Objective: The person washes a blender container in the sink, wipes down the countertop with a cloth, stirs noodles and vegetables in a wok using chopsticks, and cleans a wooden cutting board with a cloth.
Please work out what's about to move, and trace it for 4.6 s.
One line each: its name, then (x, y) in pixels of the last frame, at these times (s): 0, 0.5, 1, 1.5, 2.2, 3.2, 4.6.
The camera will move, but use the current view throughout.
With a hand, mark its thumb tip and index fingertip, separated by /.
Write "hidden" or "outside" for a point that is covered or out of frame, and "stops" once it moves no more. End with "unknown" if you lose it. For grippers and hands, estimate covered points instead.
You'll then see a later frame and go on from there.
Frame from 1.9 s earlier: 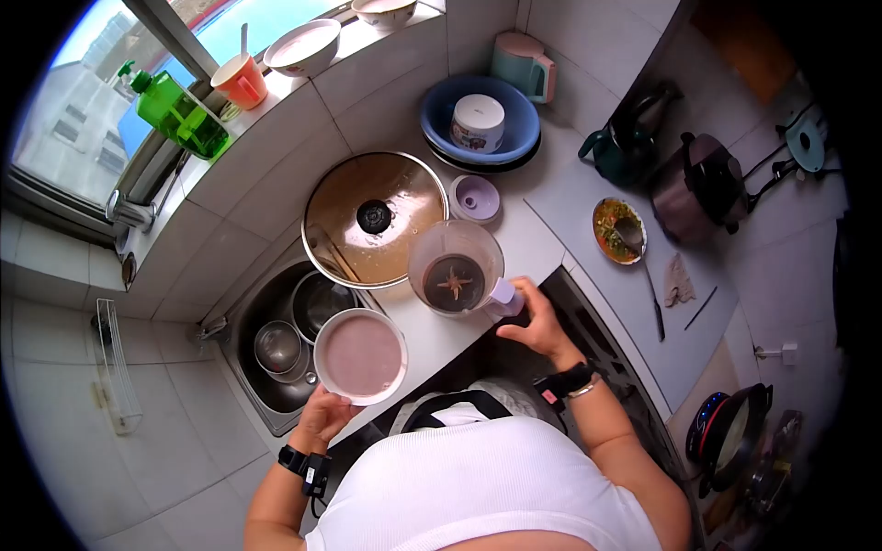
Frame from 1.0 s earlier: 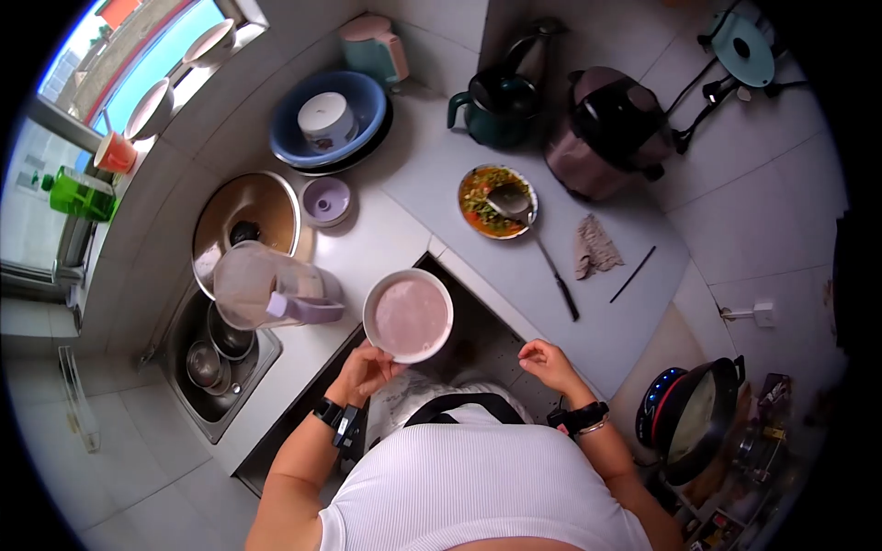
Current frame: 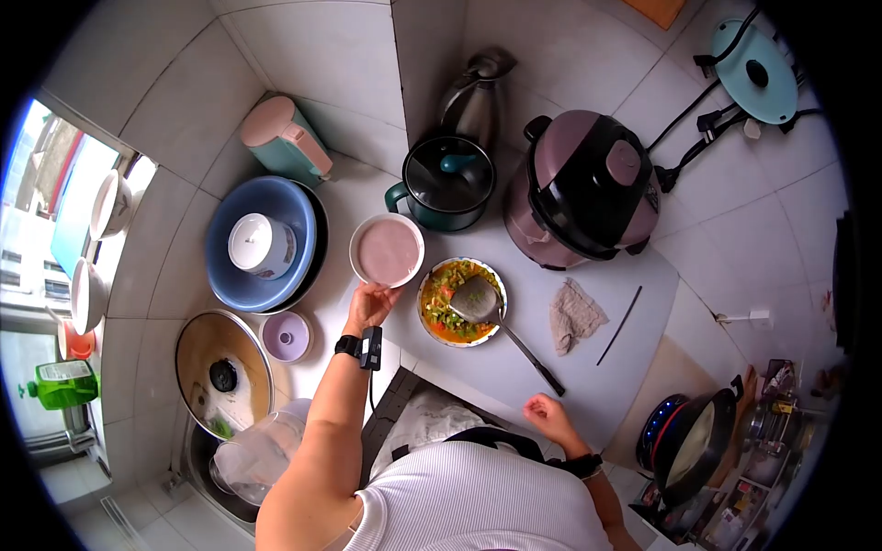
plate of stir-fried vegetables: (462, 302) (462, 302) (485, 303) (498, 304) stops
metal spatula with black handle: (507, 331) (508, 332) (524, 327) (545, 325) (542, 337) stops
small cup with lilac lid: (287, 336) (287, 336) (287, 336) (287, 336) (420, 355) (405, 312) (405, 312)
beige cleaning cloth: (575, 314) (575, 314) (575, 314) (575, 314) (575, 314) (613, 324) outside
left hand: (383, 285)/(382, 265) (394, 299)/(384, 281) (453, 333)/(447, 308) (316, 342)/(329, 343) (399, 365)/(406, 378) (398, 398)/(401, 391) (292, 507)/(290, 498)
right hand: (524, 408)/(526, 404) (515, 367)/(520, 356) (551, 353)/(549, 349) (569, 372)/(572, 362) (546, 411)/(547, 404) (616, 325)/(620, 313) (305, 498)/(296, 480)

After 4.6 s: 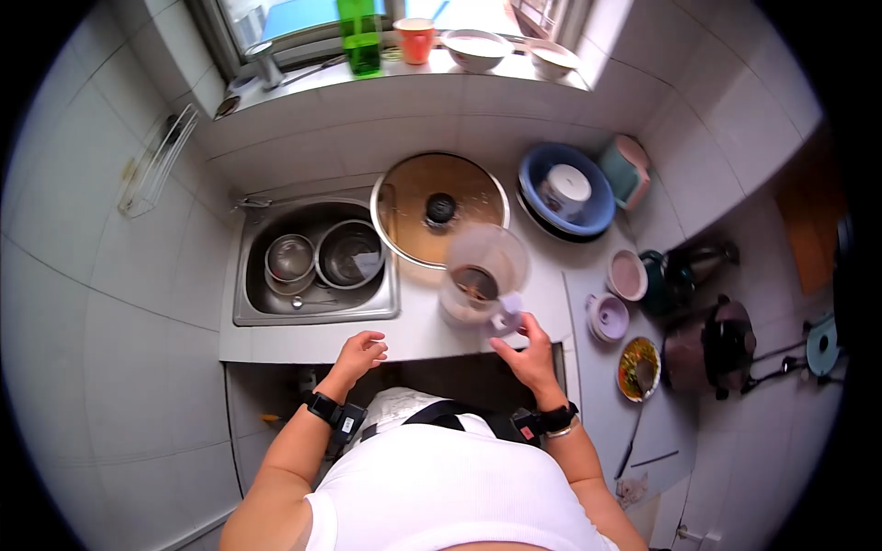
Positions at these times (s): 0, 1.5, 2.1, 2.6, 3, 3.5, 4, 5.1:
clear blender jug with lilac handle: (482, 277) (283, 241) (275, 242) (280, 243) (291, 229) (297, 249) (267, 236) (312, 246)
left hand: (383, 342)/(384, 335) (228, 206)/(233, 214) (226, 193)/(233, 198) (235, 207)/(242, 214) (272, 272)/(276, 261) (289, 300)/(293, 267) (266, 293)/(271, 283) (252, 305)/(257, 299)
right hand: (496, 337)/(511, 317) (276, 216)/(287, 219) (277, 219)/(281, 222) (282, 221)/(286, 224) (312, 237)/(314, 237) (302, 254)/(305, 250) (269, 233)/(287, 230) (274, 249)/(287, 246)

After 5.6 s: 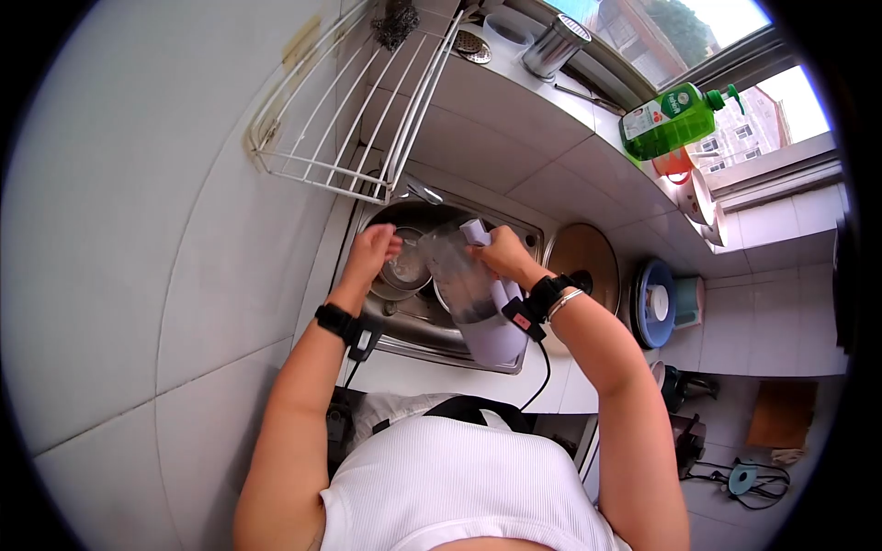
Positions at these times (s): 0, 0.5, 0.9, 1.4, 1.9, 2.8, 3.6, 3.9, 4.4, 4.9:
clear blender jug with lilac handle: (469, 292) (450, 262) (451, 264) (448, 266) (445, 267) (444, 271) (450, 274) (479, 288) (577, 389) (626, 400)
left hand: (392, 216)/(398, 220) (404, 172)/(412, 181) (404, 171)/(410, 184) (405, 170)/(409, 185) (405, 172)/(408, 185) (404, 173)/(408, 187) (395, 233)/(395, 238) (442, 324)/(434, 285) (532, 378)/(549, 331) (501, 379)/(500, 361)
right hand: (469, 247)/(485, 254) (455, 220)/(471, 225) (458, 228)/(472, 233) (453, 229)/(465, 235) (448, 231)/(462, 240) (448, 232)/(461, 243) (461, 256)/(471, 262) (522, 319)/(523, 313) (605, 417)/(611, 420) (630, 435)/(635, 428)

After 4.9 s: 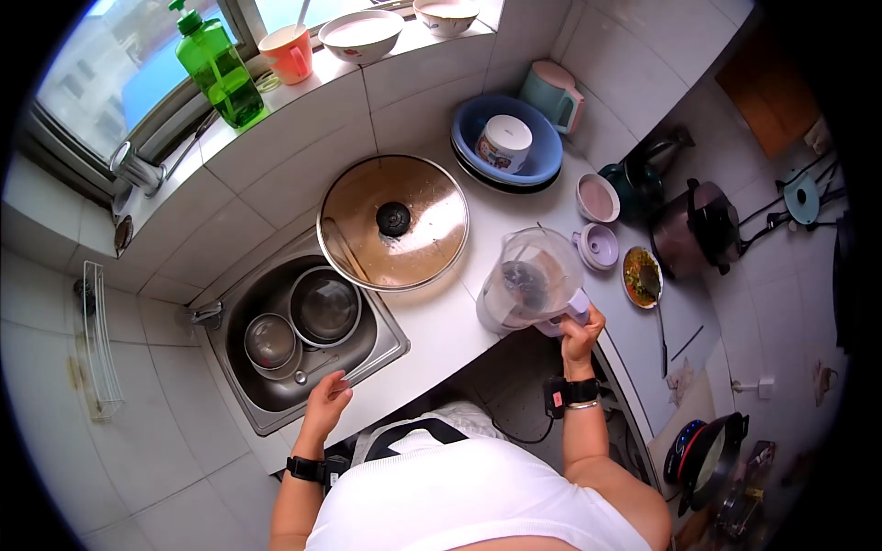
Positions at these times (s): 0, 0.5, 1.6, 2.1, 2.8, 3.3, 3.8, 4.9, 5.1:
clear blender jug with lilac handle: (528, 284) (549, 234) (537, 220) stops
beige cleaning cloth: (681, 382) (681, 382) (699, 383) (690, 396) (658, 365) (537, 288) (452, 302) (384, 382) (315, 423)
left hand: (350, 388)/(345, 371) (329, 376)/(307, 347) (535, 279)/(506, 248) (551, 255)/(523, 235) (473, 365)/(460, 350) (422, 405)/(414, 394) (371, 409)/(368, 401) (335, 454)/(333, 447) (338, 480)/(335, 473)
right hand: (570, 317)/(571, 304) (574, 257)/(581, 241) (679, 388)/(689, 383) (653, 415)/(656, 410) (630, 381)/(632, 362) (521, 292)/(519, 275) (446, 324)/(431, 314) (409, 389)/(387, 391) (342, 430)/(325, 435)

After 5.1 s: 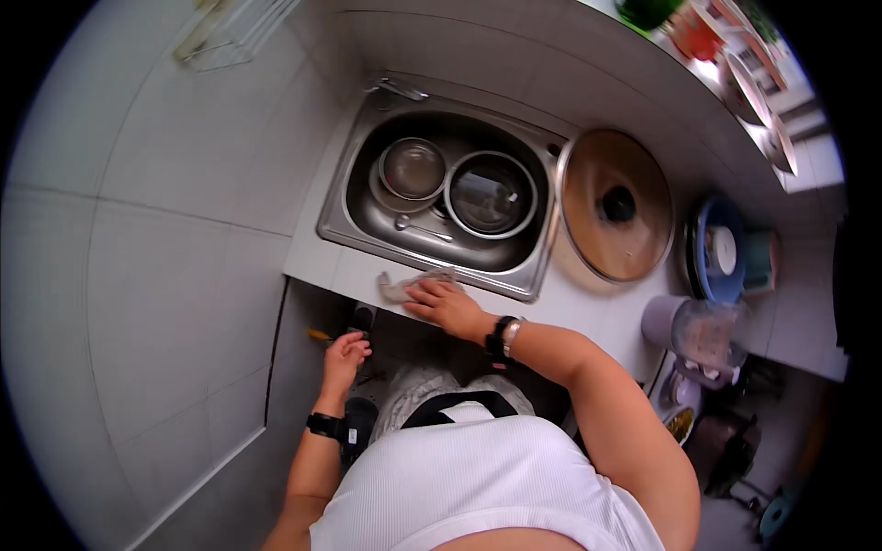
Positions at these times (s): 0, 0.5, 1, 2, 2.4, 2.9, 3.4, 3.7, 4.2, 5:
beige cleaning cloth: (413, 285) (369, 256) (591, 299) outside (293, 5) hidden hidden hidden hidden hidden
left hand: (363, 347)/(363, 337) (351, 365)/(352, 355) (356, 291)/(360, 296) (350, 331)/(351, 318) (413, 300)/(392, 244) (601, 330)/(608, 355) (580, 528)/(568, 534) outside outside outside
right hand: (420, 312)/(399, 300) (402, 289)/(387, 268) (576, 311)/(576, 297) outside (395, 221)/(378, 224) (574, 402)/(585, 378) outside outside outside outside

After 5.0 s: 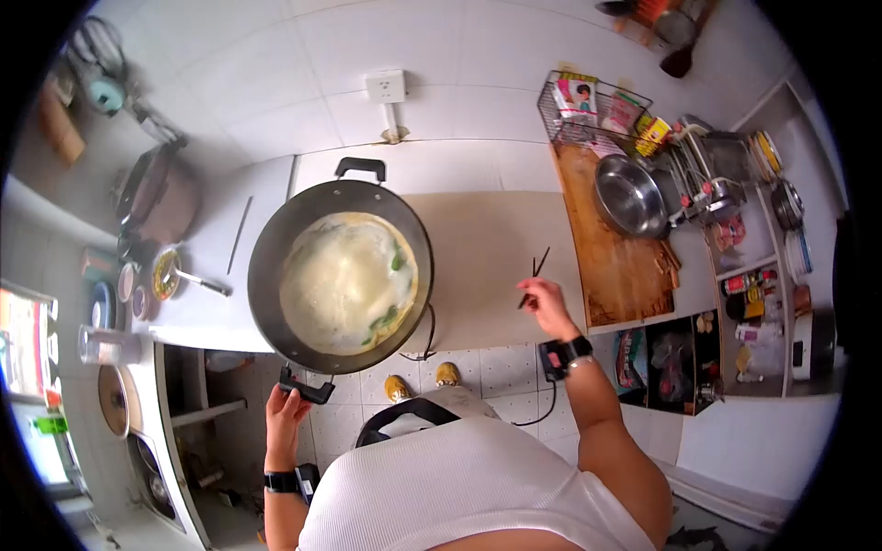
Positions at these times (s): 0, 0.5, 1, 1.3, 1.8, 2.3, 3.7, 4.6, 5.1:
pair of dark chopsticks: (533, 278) (347, 304) (306, 347) (311, 320) (359, 243) (292, 302) (375, 238) (291, 289) (356, 304)
right hand: (530, 284)/(525, 285) (409, 372)/(350, 292) (309, 335)/(313, 331) (316, 315)/(315, 311) (341, 232)/(345, 235) (293, 286)/(297, 292) (369, 224)/(371, 223) (283, 268)/(288, 274) (360, 301)/(364, 299)

